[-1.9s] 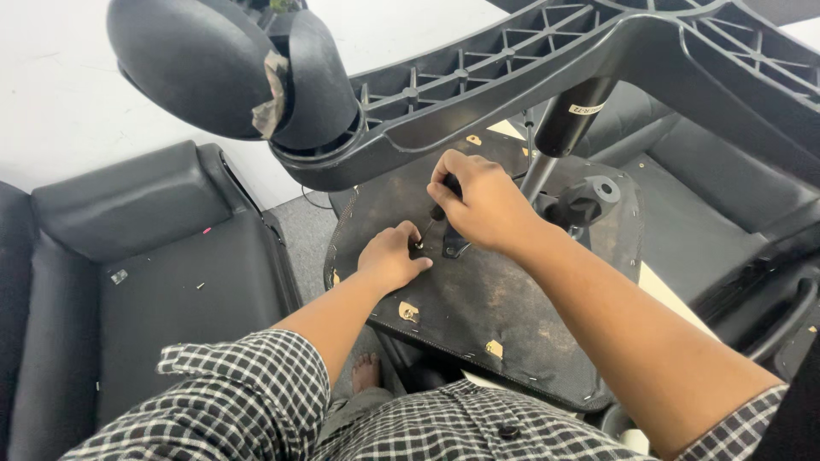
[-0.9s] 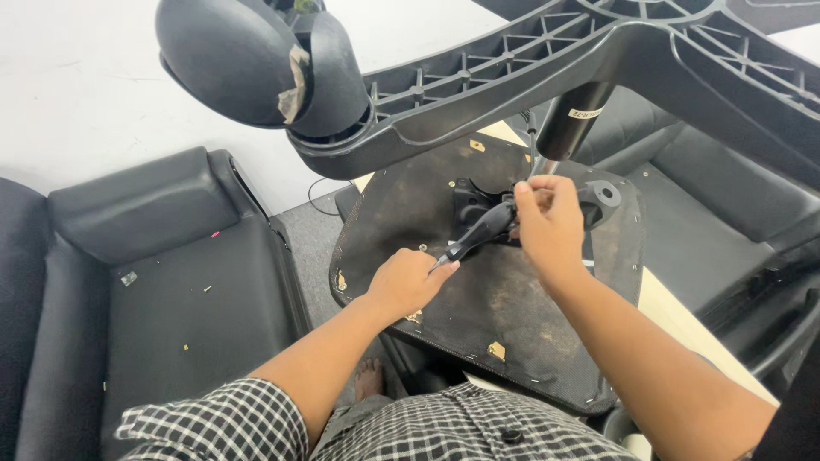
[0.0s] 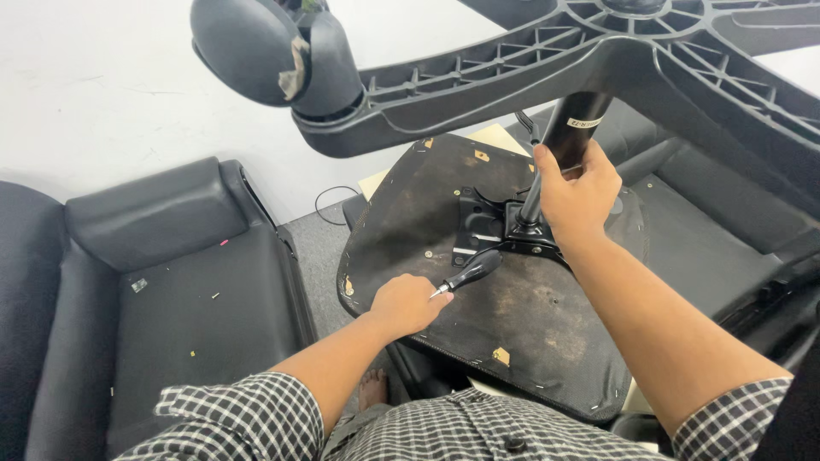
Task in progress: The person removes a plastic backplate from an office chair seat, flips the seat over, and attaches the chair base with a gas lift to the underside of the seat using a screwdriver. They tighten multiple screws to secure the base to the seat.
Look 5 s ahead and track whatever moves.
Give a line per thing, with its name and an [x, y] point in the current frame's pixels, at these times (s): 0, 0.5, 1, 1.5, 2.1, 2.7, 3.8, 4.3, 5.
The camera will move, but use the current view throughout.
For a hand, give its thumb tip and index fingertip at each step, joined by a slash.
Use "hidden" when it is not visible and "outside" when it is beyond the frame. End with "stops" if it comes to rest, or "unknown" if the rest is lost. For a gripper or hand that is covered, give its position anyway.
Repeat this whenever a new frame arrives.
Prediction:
black-handled screwdriver: [464, 275] [463, 274] [462, 267] [460, 240] [443, 225] [436, 240] [428, 241] [440, 230] [431, 230]
black wheeled chair base with gas lift: [624, 49] [619, 48] [608, 69] stops
small metal screw: [428, 254] [428, 254] [428, 254] [428, 254] [423, 262] [413, 270] stops
left hand: [450, 297]/[426, 312] [448, 297]/[427, 312] [449, 288]/[422, 316] [448, 307]/[424, 288] [427, 319]/[418, 260] [416, 341]/[414, 266] [425, 337]/[419, 267] [428, 329]/[416, 263] [417, 337]/[405, 271]
right hand: [540, 151]/[554, 151] [535, 158]/[559, 159] [494, 232]/[534, 220] [470, 211]/[477, 205] [441, 209]/[448, 187] [437, 216]/[455, 217] [424, 228]/[431, 209] [449, 220]/[443, 207] [443, 225]/[434, 202]

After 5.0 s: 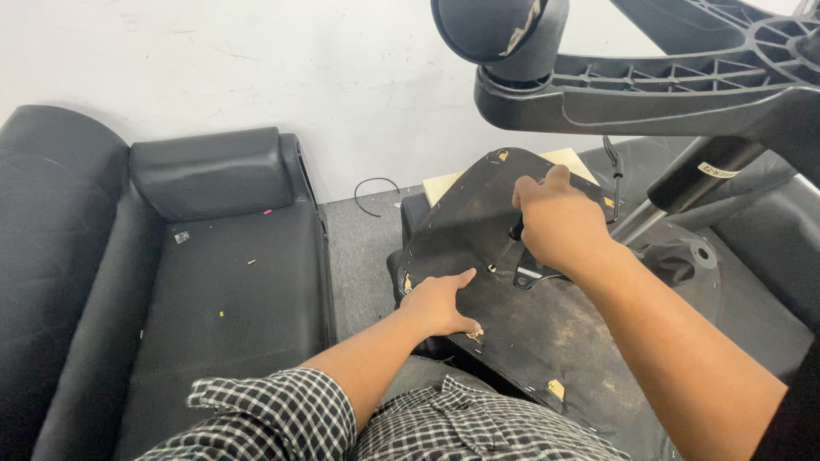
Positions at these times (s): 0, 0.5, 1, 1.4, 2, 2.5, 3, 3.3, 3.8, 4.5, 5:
black-handled screwdriver: [516, 230] [514, 240] [524, 235] [520, 234] [518, 237] [516, 233] [523, 235] [522, 233] [523, 232] [525, 226] [535, 227]
right hand: [531, 227]/[525, 204] [513, 208]/[541, 212] [534, 223]/[537, 215] [518, 193]/[532, 198] [517, 213]/[532, 213] [510, 227]/[519, 214] [527, 214]/[540, 214] [539, 224]/[527, 222] [513, 213]/[537, 209] [542, 210]/[532, 211] [542, 212]/[549, 208]

